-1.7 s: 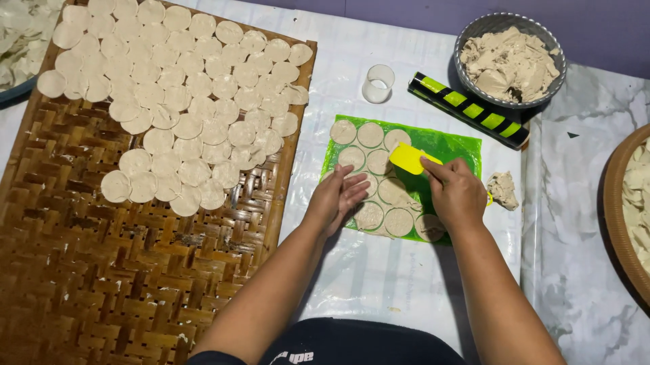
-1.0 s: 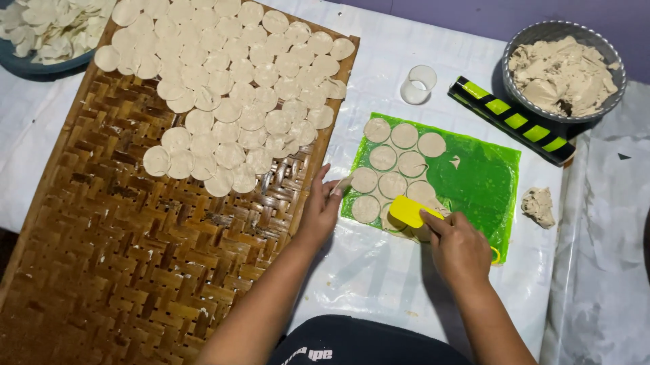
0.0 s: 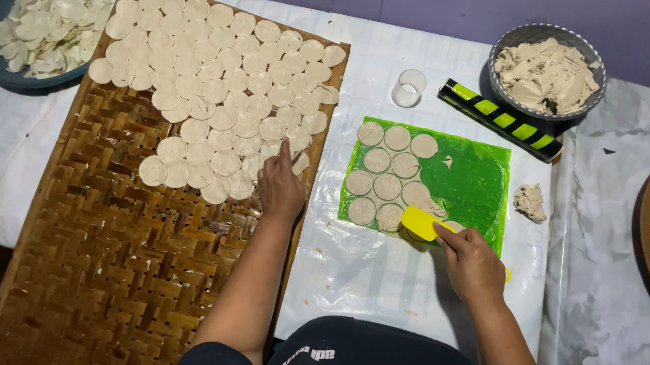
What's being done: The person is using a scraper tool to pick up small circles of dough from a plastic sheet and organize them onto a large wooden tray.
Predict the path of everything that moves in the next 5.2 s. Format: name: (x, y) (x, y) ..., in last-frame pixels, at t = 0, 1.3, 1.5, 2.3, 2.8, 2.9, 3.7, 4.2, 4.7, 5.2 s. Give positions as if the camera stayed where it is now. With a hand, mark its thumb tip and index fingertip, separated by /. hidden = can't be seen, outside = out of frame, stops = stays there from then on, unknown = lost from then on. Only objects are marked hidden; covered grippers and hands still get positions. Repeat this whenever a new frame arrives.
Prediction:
yellow plastic spatula: (433, 229) (453, 159) (438, 163) (391, 221) (406, 228) (406, 227) (505, 234) (489, 234) (480, 216) (469, 207)
round dough disc: (425, 146) (426, 145) (411, 147) (337, 204) (285, 181) (280, 178) stops
left hand: (290, 176)/(282, 139) (334, 200)/(325, 177) (328, 181)/(336, 172) (294, 189)/(314, 180) (263, 159)/(262, 148) (259, 153)/(255, 142) (305, 186)/(285, 160) (353, 234)/(344, 206) stops
right hand: (440, 242)/(437, 228) (455, 171)/(454, 161) (444, 176)/(442, 163) (399, 235)/(392, 219) (414, 243)/(409, 227) (416, 242)/(411, 227) (510, 248)/(510, 235) (497, 249)/(494, 233) (487, 232)/(481, 216) (476, 214)/(474, 197)

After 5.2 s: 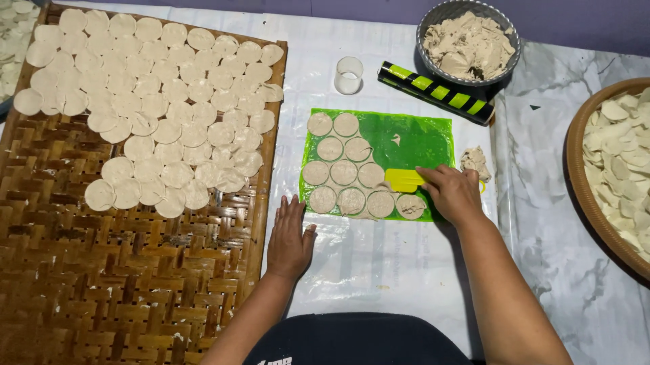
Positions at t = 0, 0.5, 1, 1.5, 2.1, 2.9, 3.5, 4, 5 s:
yellow plastic spatula: (416, 180) (404, 228) (394, 233) (390, 233) (390, 235) (392, 251) (484, 173) (475, 201) (418, 221)
small ragged dough scrap: (384, 187) (371, 241) (362, 236) (364, 239) (361, 243) (364, 250) (467, 161) hidden hidden
left hand: (313, 225)/(301, 201) (313, 226)/(301, 202) (315, 228)/(305, 204) (315, 229)/(307, 206) (317, 229)/(308, 206) (366, 253)/(371, 222) (349, 246)/(347, 233) stops
right hand: (424, 185)/(419, 170) (413, 230)/(403, 212) (396, 243)/(396, 223) (394, 243)/(395, 223) (395, 243)/(394, 221) (396, 258)/(394, 242) (480, 190)/(484, 174) (484, 221)/(476, 203) (423, 242)/(418, 217)

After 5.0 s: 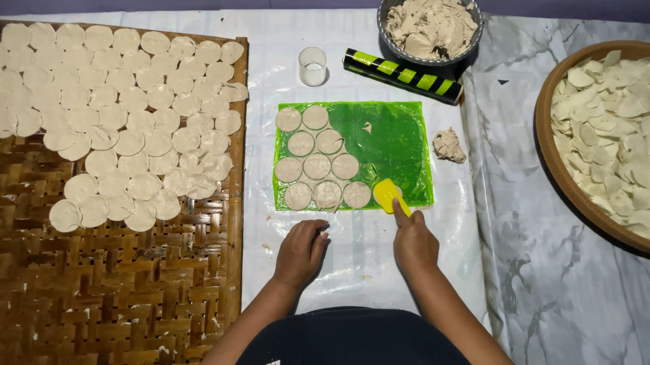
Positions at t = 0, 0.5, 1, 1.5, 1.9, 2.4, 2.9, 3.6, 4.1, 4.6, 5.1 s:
yellow plastic spatula: (397, 205) (432, 214) (422, 215) (379, 206) (353, 220) (359, 225) (360, 223) (366, 221) (398, 208) (388, 212) (387, 207)
round dough disc: (388, 196) (388, 196) (388, 196) (346, 198) (316, 216) (216, 220) (186, 210) (182, 211) stops
left hand: (325, 234)/(323, 225) (326, 235)/(325, 226) (324, 236)/(323, 227) (296, 206)/(316, 204) (273, 203)/(296, 194) (197, 218)/(197, 199) (161, 205)/(150, 190) (161, 207)/(141, 193) (199, 213)/(178, 196) (281, 231)/(268, 210) (280, 232)/(268, 211)
right hand: (403, 225)/(397, 201) (440, 225)/(435, 213) (429, 225)/(423, 214) (394, 218)/(378, 205) (371, 234)/(349, 220) (376, 240)/(361, 225) (376, 239)/(363, 225) (383, 237)/(369, 223) (410, 221)/(400, 209) (400, 225)/(390, 212) (397, 222)/(388, 211)

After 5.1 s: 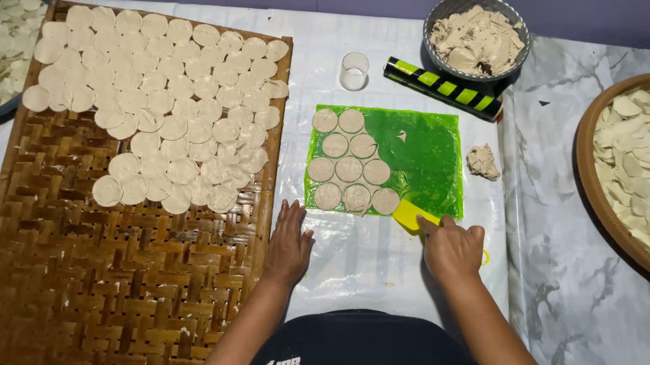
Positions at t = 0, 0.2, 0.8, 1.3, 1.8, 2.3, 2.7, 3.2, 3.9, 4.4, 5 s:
yellow plastic spatula: (420, 219) (417, 217) (377, 226) (371, 232) (373, 231) (373, 232) (370, 233) (409, 198) (400, 194) (372, 189) (345, 236)
round dough disc: (385, 201) (384, 203) (336, 221) (312, 221) (207, 221) (189, 215) (184, 217) stops
round dough disc: (377, 172) (377, 172) (377, 172) (377, 172) (377, 172) (377, 172) (377, 172) (377, 172) (377, 172) (344, 178) (270, 225)
left hand: (311, 230)/(302, 208) (306, 228)/(299, 209) (293, 202)/(332, 205) (265, 210)/(290, 198) (167, 226)/(174, 208) (158, 223)/(153, 206) (161, 219)/(139, 206) (276, 227)/(253, 202) (291, 234)/(277, 210) (275, 206)/(311, 204) (229, 226)/(246, 205)
right hand: (430, 235)/(420, 223) (424, 231)/(418, 218) (396, 244)/(378, 228) (386, 250)/(372, 232) (391, 248)/(375, 231) (391, 250)/(375, 232) (389, 251)/(373, 235) (420, 212)/(410, 199) (412, 205)/(401, 196) (388, 206)/(372, 189) (361, 251)/(344, 235)

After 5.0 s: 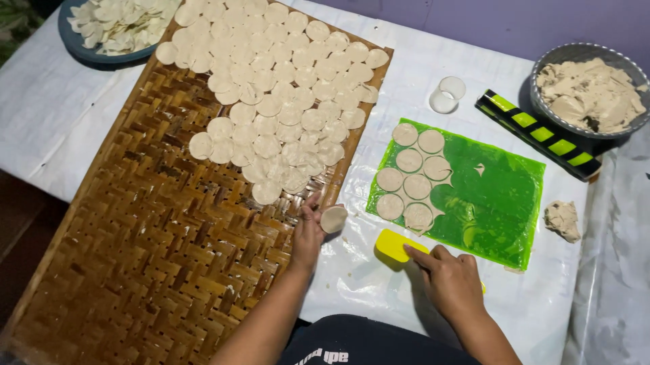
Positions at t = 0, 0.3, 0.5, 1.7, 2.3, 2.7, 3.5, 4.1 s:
yellow plastic spatula: (406, 249) (413, 247) (413, 250) (417, 253) (418, 253) (416, 250) (418, 217) (434, 221)
round dough disc: (333, 218) (258, 195) (245, 190) (239, 186) (237, 187) (238, 189) (370, 217) (392, 225)
left hand: (302, 208)/(318, 193) (225, 194)/(236, 176) (210, 189)/(219, 172) (214, 185)/(201, 174) (237, 195)/(219, 168) (227, 186)/(214, 175) (354, 209)/(359, 194) (384, 227)/(386, 211)
right hand: (419, 269)/(406, 249) (428, 268)/(414, 250) (430, 270)/(415, 251) (431, 272)/(418, 253) (432, 272)/(419, 253) (432, 269)/(418, 250) (390, 225)/(381, 221) (404, 228)/(402, 227)

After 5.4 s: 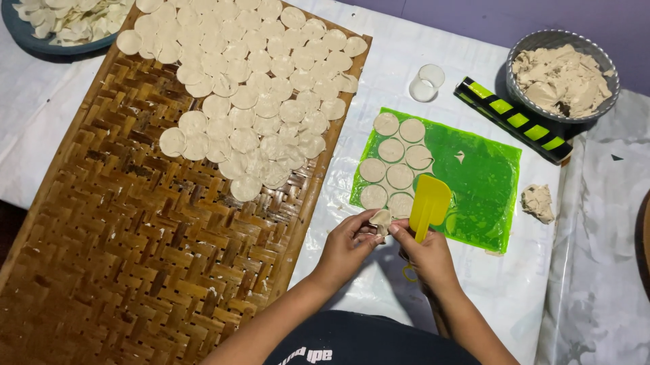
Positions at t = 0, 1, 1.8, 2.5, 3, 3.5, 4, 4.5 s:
yellow plastic spatula: (424, 221) (420, 227) (417, 230) (426, 234) (426, 235) (436, 223) (451, 223) (453, 189)
round dough disc: (381, 222) (381, 229) (321, 218) (222, 188) stops
left hand: (380, 238)/(380, 212) (378, 236)/(380, 221) (320, 214)/(322, 207) (215, 195)/(215, 177) (219, 195)/(216, 177) (199, 191)/(189, 174) (344, 231)/(350, 215) (353, 233)/(356, 218)
right hand: (394, 228)/(392, 227) (390, 239)/(390, 237) (397, 241)/(398, 227) (404, 242)/(403, 237) (404, 243)/(403, 236) (434, 237)/(437, 222) (454, 232)/(458, 217) (454, 196)/(460, 185)

